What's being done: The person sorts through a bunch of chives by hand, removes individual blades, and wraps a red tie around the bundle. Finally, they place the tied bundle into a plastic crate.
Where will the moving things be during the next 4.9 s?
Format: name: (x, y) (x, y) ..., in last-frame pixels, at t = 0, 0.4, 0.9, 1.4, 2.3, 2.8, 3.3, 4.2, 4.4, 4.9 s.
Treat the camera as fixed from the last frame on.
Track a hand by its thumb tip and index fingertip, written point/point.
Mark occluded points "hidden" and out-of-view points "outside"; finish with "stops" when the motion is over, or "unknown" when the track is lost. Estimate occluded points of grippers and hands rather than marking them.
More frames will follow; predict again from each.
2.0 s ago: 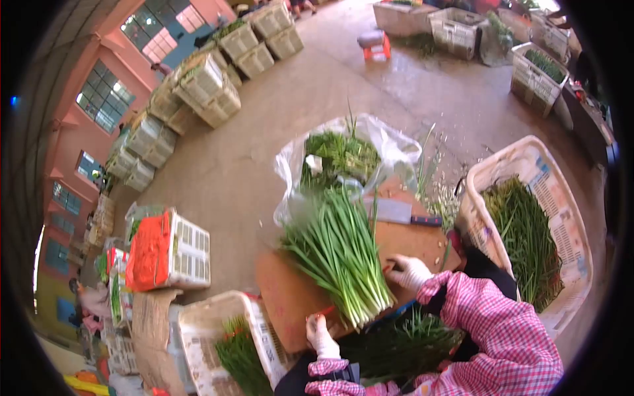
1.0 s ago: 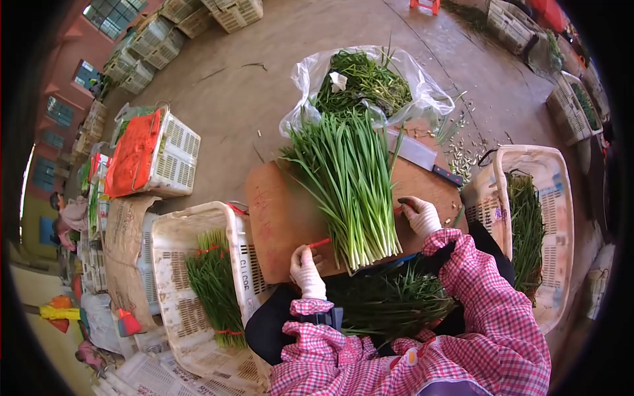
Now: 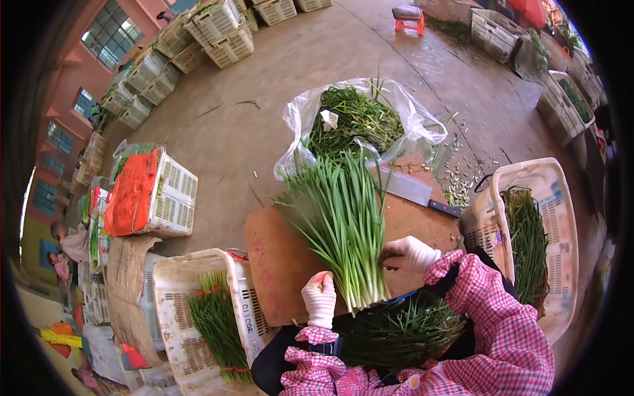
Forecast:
trimmed bunch of chives with white stems: (345, 230) (345, 230) (348, 230) (343, 220) (345, 222) (346, 222) (342, 213) (346, 225) (347, 224) (347, 218)
red tie strip: (325, 278) (364, 270) (395, 260) (399, 257) (404, 252) stops
left hand: (329, 274)/(331, 274) (342, 274)/(340, 272) (310, 267)/(294, 256) (352, 257)/(322, 235) (331, 261)/(313, 245) (330, 260)/(318, 243) (329, 260)/(316, 243) (334, 258)/(319, 243) (333, 254)/(321, 242) (345, 256)/(319, 244)
right hand: (386, 264)/(381, 259) (371, 274)/(368, 269) (408, 261)/(403, 256) (359, 279)/(357, 256) (383, 265)/(383, 239) (372, 264)/(375, 255) (333, 248)/(347, 241) (382, 235)/(382, 235) (380, 240)/(381, 235) (350, 289)/(349, 269)

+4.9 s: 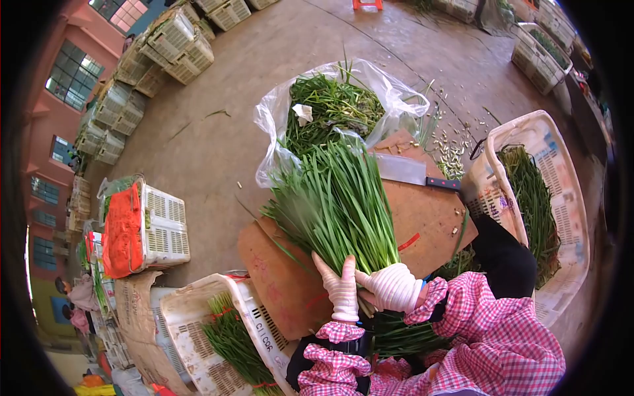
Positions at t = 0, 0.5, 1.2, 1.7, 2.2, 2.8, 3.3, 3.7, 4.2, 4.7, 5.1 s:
trimmed bunch of chives with white stems: (343, 216) (342, 221) (342, 233) (346, 229) (349, 222) (349, 211) (348, 225) stops
red tie strip: (408, 242) (408, 242) (408, 242) (408, 242) (408, 242) (408, 242) (329, 306) (322, 295) (311, 284) (313, 298) (315, 295)
left hand: (349, 259)/(319, 250) (333, 267)/(317, 252) (337, 265)/(316, 253) (344, 262)/(320, 250) (360, 258)/(338, 247) (376, 252)/(348, 239) (340, 311)/(328, 303) (323, 292)/(324, 290) (321, 278)/(327, 283) (321, 290)/(325, 291) (321, 287)/(326, 289)
right hand: (362, 292)/(356, 271) (376, 284)/(372, 259) (309, 210)/(317, 198) (327, 165)/(329, 161) (433, 256)/(427, 242) (404, 285)/(408, 254) (431, 282)/(427, 266) (417, 250)/(416, 237) (423, 250)/(418, 251) (368, 334)/(363, 324) (434, 263)/(429, 256)

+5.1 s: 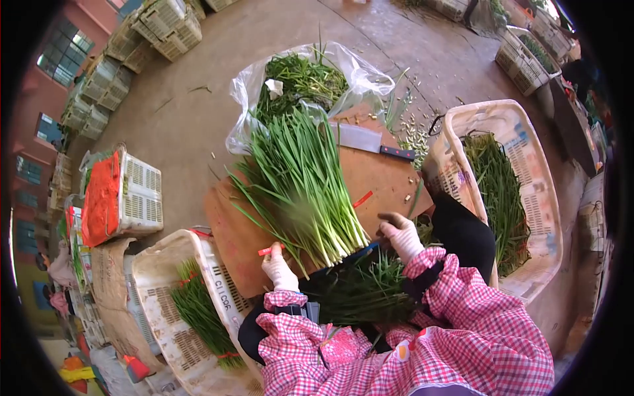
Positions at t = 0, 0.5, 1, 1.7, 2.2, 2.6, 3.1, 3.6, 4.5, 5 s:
trimmed bunch of chives with white stems: (305, 186) (305, 186) (300, 192) (362, 195) (370, 186) stops
red tie strip: (268, 250) (271, 249) (283, 239) (364, 219) stops
left hand: (275, 242)/(280, 245) (278, 241)/(280, 245) (289, 236)/(290, 240) (405, 228)/(405, 212) (506, 263)/(512, 261) (507, 262)/(511, 260) (507, 262)/(512, 261) (507, 263)/(510, 261) (506, 264)/(510, 261) (510, 261)/(515, 259)
right hand: (383, 224)/(379, 217) (358, 200)/(355, 193) (321, 224)/(322, 221) (512, 232)/(505, 225) (490, 272)/(492, 273) (507, 260)/(507, 259) (479, 281)/(483, 276) (470, 281)/(482, 273) (496, 258)/(499, 261) (532, 254)/(529, 255)

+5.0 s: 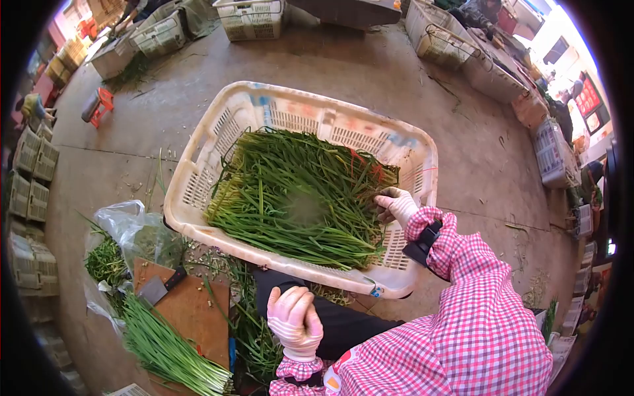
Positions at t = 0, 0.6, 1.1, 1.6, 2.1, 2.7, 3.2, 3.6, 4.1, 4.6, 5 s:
handful of untrimmed chives: hidden hidden (304, 229) (293, 218) (291, 220) (315, 219) (328, 220) (328, 238) (374, 247) (386, 234) (384, 233)
left hand: (305, 303)/(308, 298) outside (342, 289)/(345, 282) (342, 285)/(345, 278) (342, 282)/(345, 275) (339, 283)/(344, 275) (340, 261)/(323, 248) (335, 260)/(328, 250) (368, 241)/(380, 241) (350, 242)/(361, 241) (351, 243)/(362, 240)
right hand: (376, 199)/(376, 199) (354, 259)/(344, 248) (357, 241)/(371, 216) (352, 264)/(357, 231) (354, 255)/(356, 233) (361, 238)/(359, 229) (353, 257)/(353, 254) (351, 269)/(351, 251) (369, 265)/(362, 237) (381, 274)/(361, 245) (390, 255)/(367, 222)

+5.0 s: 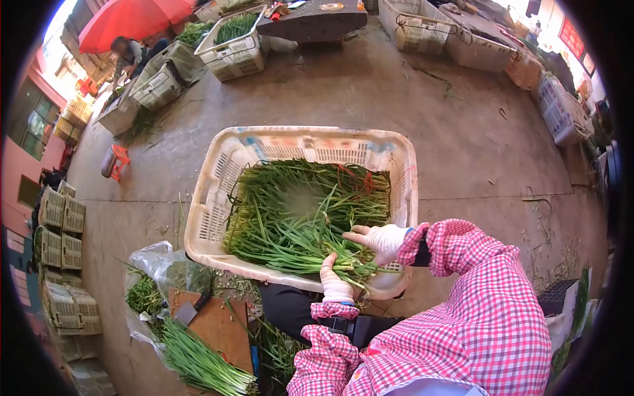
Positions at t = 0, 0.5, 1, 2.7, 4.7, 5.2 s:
handful of untrimmed chives: (307, 247) (300, 281) (221, 276) (233, 338) hidden hidden
left hand: (332, 254)/(344, 249) (308, 293)/(329, 287) (249, 333)/(269, 315) (260, 352)/(282, 340) unknown
right hand: (373, 260)/(345, 233) (347, 257)/(340, 251) (364, 267)/(352, 253) (322, 355)/(318, 351) unknown

